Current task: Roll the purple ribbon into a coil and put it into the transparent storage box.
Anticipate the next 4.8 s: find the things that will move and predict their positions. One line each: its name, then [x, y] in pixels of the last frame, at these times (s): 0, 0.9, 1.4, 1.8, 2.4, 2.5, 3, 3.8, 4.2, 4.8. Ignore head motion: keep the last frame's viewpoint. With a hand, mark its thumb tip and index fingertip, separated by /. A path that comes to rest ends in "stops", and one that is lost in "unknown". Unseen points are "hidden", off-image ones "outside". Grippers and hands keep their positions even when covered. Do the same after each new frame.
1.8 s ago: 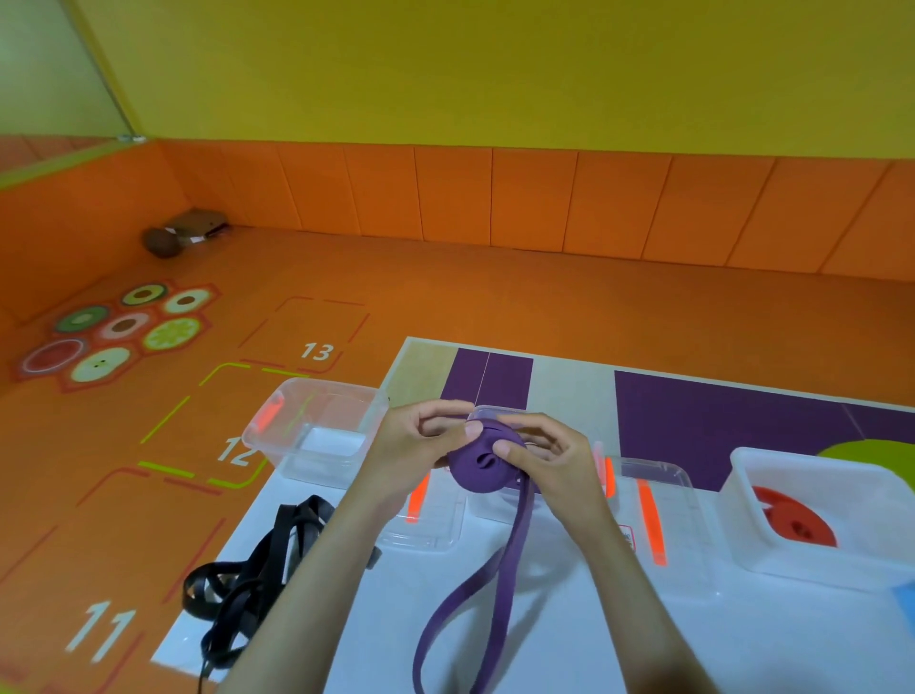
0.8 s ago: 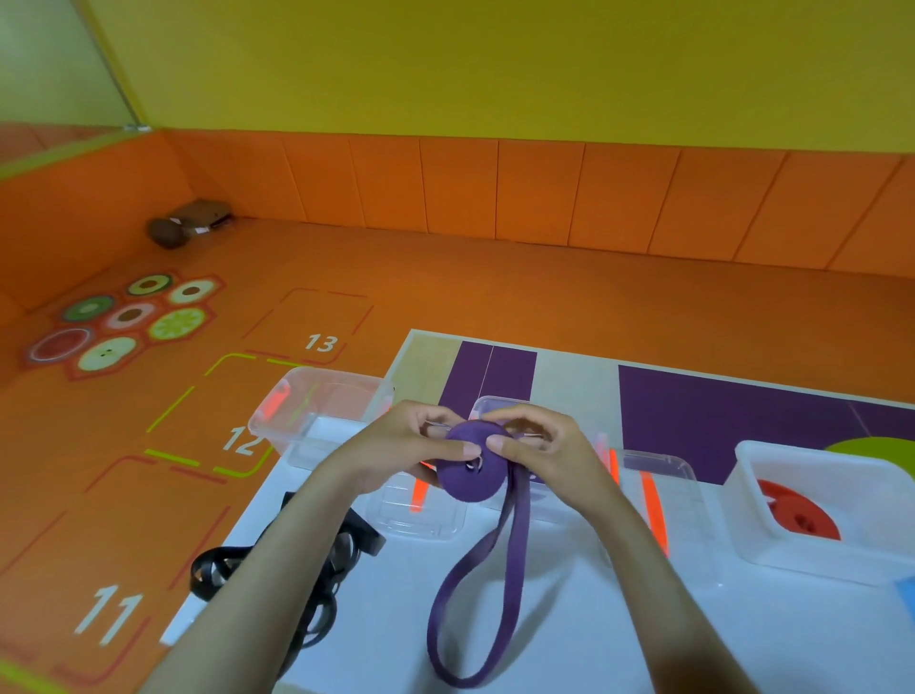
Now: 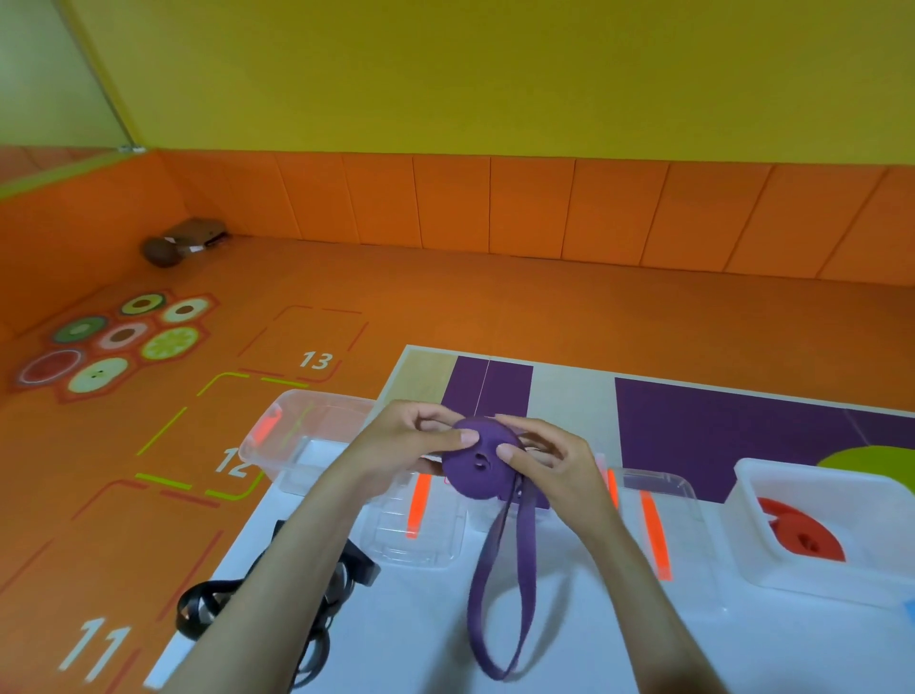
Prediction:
purple ribbon: [480, 461] [485, 450] [478, 480] [473, 482] [484, 499] [491, 482] [506, 469] [516, 482] [518, 464] [507, 482]
left hand: [473, 435]/[472, 430] [483, 431]/[480, 430] [479, 452]/[478, 449] [476, 454]/[474, 447] [490, 494]/[480, 475] [493, 478]/[483, 460] [495, 450]/[490, 436] [504, 456]/[502, 431] [505, 449]/[499, 415] [514, 441]/[514, 419]
right hand: [502, 448]/[500, 423] [507, 431]/[507, 415] [499, 459]/[496, 432] [507, 467]/[502, 446] [507, 477]/[503, 451] [514, 464]/[515, 434] [518, 453]/[515, 417] [537, 455]/[533, 441] [547, 445]/[547, 419] [529, 458]/[517, 426]

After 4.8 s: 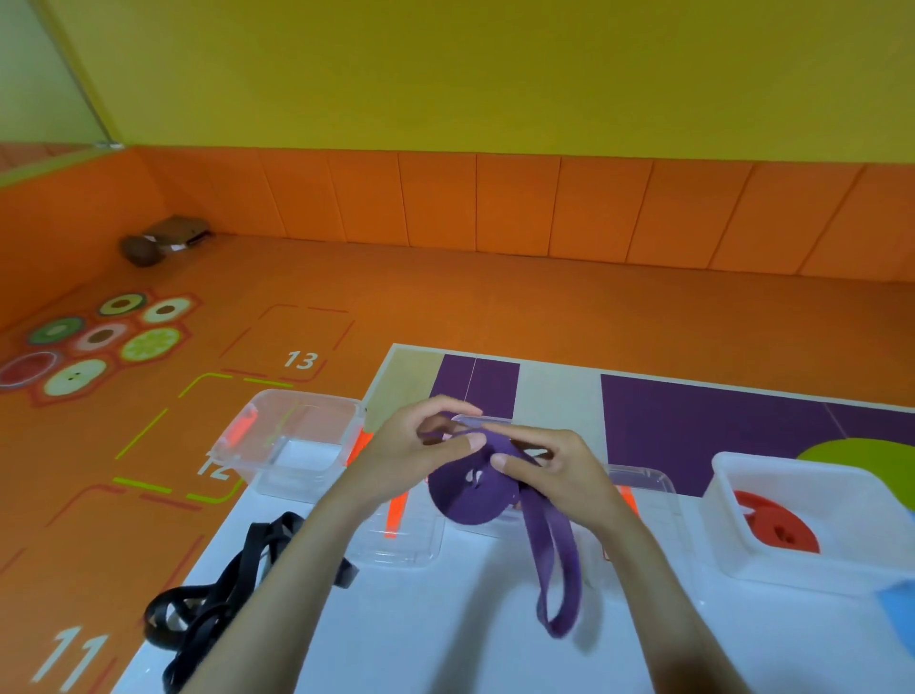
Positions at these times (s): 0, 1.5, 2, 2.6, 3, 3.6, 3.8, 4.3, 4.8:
purple ribbon: [475, 479] [381, 471] [389, 482] [429, 487] [454, 478] [410, 464] [379, 480] [308, 512] [300, 522]
left hand: [481, 437]/[482, 415] [378, 438]/[377, 421] [397, 447]/[399, 420] [443, 453]/[448, 417] [456, 451]/[461, 434] [402, 448]/[399, 433] [367, 469]/[363, 453] [300, 503]/[306, 484] [274, 501]/[294, 503]
right hand: [497, 454]/[486, 422] [551, 498]/[534, 496] [543, 521]/[536, 514] [464, 484]/[462, 430] [486, 470]/[492, 432] [442, 467]/[445, 416] [412, 476]/[405, 426] [348, 482]/[354, 468] [352, 498]/[351, 490]

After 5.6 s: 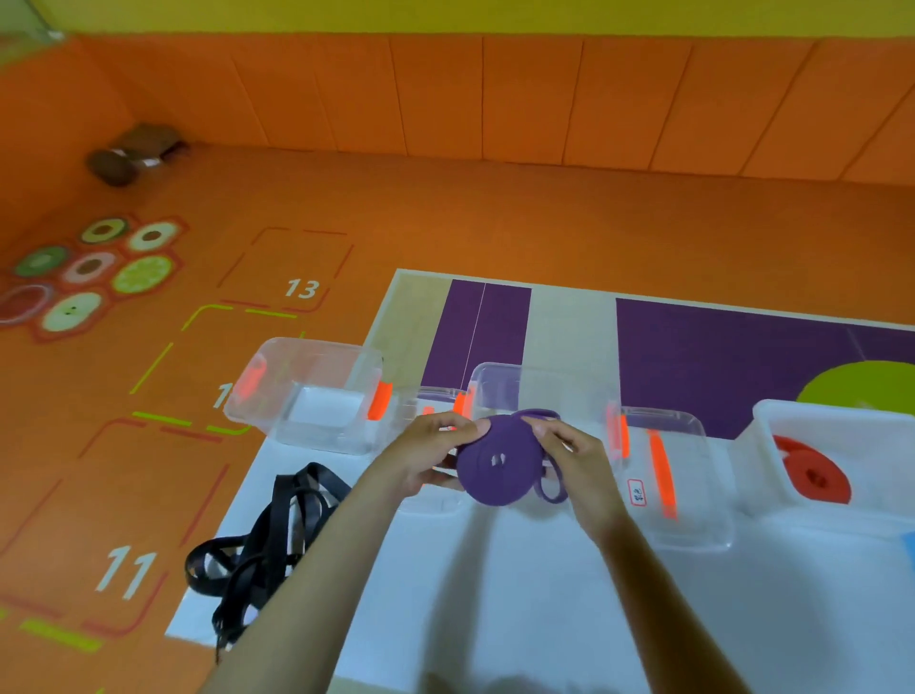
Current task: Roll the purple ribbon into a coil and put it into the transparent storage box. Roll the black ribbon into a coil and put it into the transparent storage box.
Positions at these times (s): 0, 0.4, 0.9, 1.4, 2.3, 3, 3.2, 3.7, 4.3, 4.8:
purple ribbon: [499, 459] [525, 444] [540, 404] [535, 433] [533, 439] [528, 432] stops
wide black ribbon: [279, 522] [279, 522] [279, 522] [279, 522] [279, 522] [279, 522] [279, 522] [279, 522] [290, 521] [307, 513]
left hand: [489, 423]/[478, 439] [509, 419]/[508, 439] [529, 399]/[522, 401] [528, 426]/[514, 435] [528, 433]/[514, 432] [501, 414]/[504, 405] [452, 455]/[460, 439] [273, 531]/[278, 521] [277, 574]/[282, 551] [250, 545]/[255, 539]
right hand: [539, 430]/[525, 426] [557, 439]/[552, 423] [572, 408]/[571, 408] [550, 431]/[556, 423] [553, 436]/[559, 422] [562, 426]/[555, 418] [538, 438]/[531, 437] [394, 502]/[387, 501] [300, 546]/[304, 536] [332, 492]/[329, 484]

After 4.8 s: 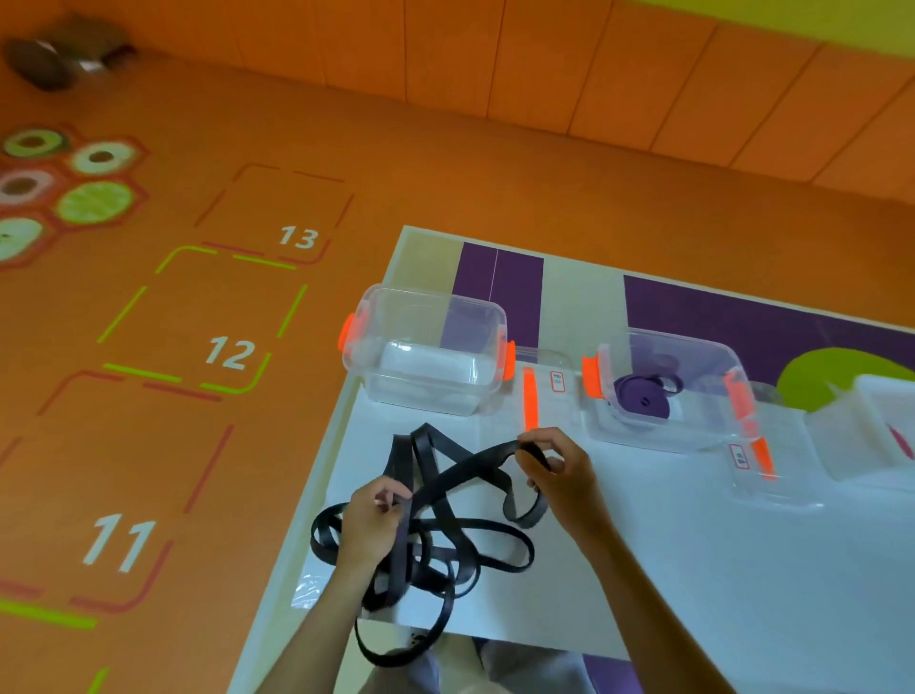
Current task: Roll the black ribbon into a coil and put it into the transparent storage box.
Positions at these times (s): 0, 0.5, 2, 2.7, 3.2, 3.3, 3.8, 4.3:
wide black ribbon: [457, 475] [481, 460] [457, 468] [482, 394] [480, 393] [474, 402] [467, 456] [405, 543]
thin black ribbon: [436, 565] [436, 565] [436, 565] [436, 565] [421, 568] [421, 567] [431, 562] [397, 606]
left hand: [393, 510]/[409, 503] [370, 480]/[394, 475] [447, 449]/[458, 429] [349, 469]/[350, 471] [407, 595]/[380, 501] [410, 618]/[391, 517] [408, 552]/[390, 518] [366, 557]/[368, 535]
right hand: [522, 453]/[521, 443] [543, 413]/[545, 395] [455, 459]/[459, 463] [519, 366]/[519, 363] [495, 374]/[498, 369] [483, 384]/[487, 381] [475, 432]/[480, 436] [420, 559]/[431, 530]

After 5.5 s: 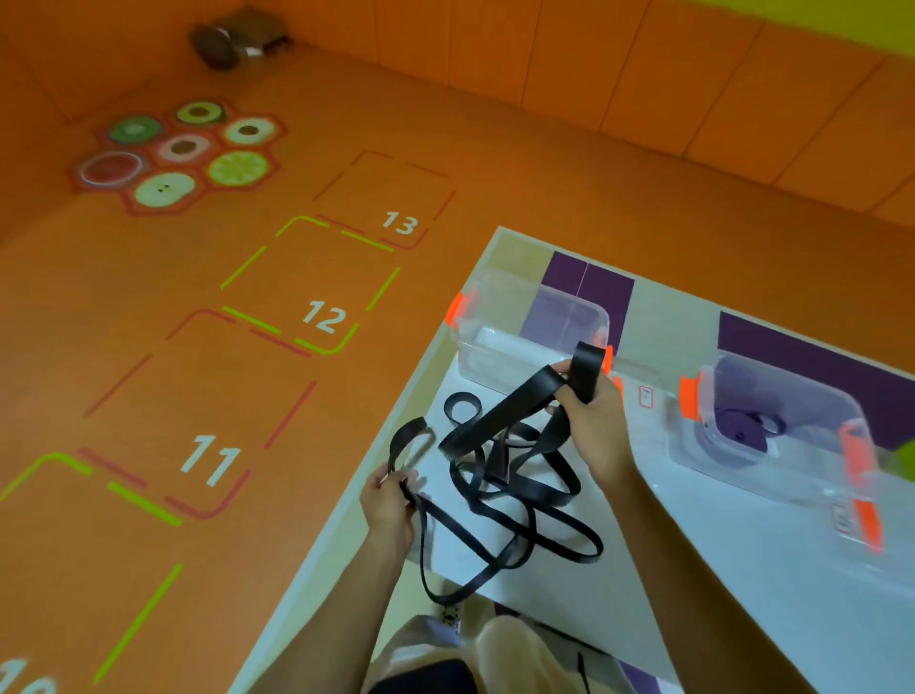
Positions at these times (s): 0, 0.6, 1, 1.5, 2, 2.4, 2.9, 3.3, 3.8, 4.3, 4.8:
wide black ribbon: [515, 408] [601, 359] [601, 388] [601, 409] [615, 373] [613, 368] [590, 337] [599, 293] [600, 262] [584, 269] [617, 294]
thin black ribbon: [486, 532] [492, 516] [501, 513] stops
left hand: [402, 480]/[395, 471] [481, 448]/[481, 454] [578, 401]/[568, 349] [495, 339]/[495, 324] [449, 319]/[435, 285] [458, 430]/[461, 400] [596, 380]/[600, 328] [542, 351]/[557, 334] [593, 311]/[554, 326] [602, 293]/[540, 305] [614, 314]/[590, 301]
right hand: [558, 387]/[551, 372] [610, 299]/[618, 280] [598, 337]/[605, 322] [664, 333]/[662, 337] [711, 258]/[727, 256] [667, 287]/[689, 288] [611, 276]/[628, 287] [693, 215]/[698, 221] [761, 192]/[771, 182] [735, 292]/[720, 301] [580, 259]/[605, 283]

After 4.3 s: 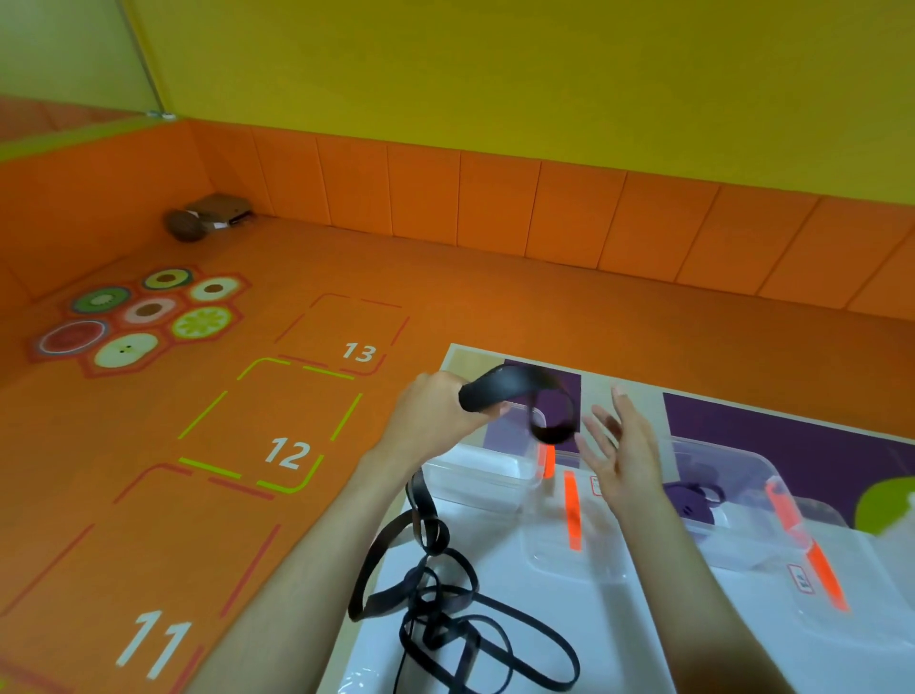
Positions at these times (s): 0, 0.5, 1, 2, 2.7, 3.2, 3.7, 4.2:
wide black ribbon: [486, 389] [513, 405] [494, 405] [467, 360] [498, 402] [481, 398] [464, 390] [475, 411]
left hand: [505, 405]/[455, 422] [516, 421]/[493, 414] [500, 439]/[471, 432] [461, 368]/[454, 348] [518, 428]/[505, 405] [498, 419]/[494, 402] [475, 402]/[465, 388] [467, 419]/[462, 404]
right hand: [608, 389]/[605, 396] [477, 383]/[503, 398] [552, 351]/[564, 394] [519, 429]/[532, 423] [506, 404]/[526, 391] [525, 490]/[532, 479] [562, 448]/[548, 462] [599, 419]/[603, 395]

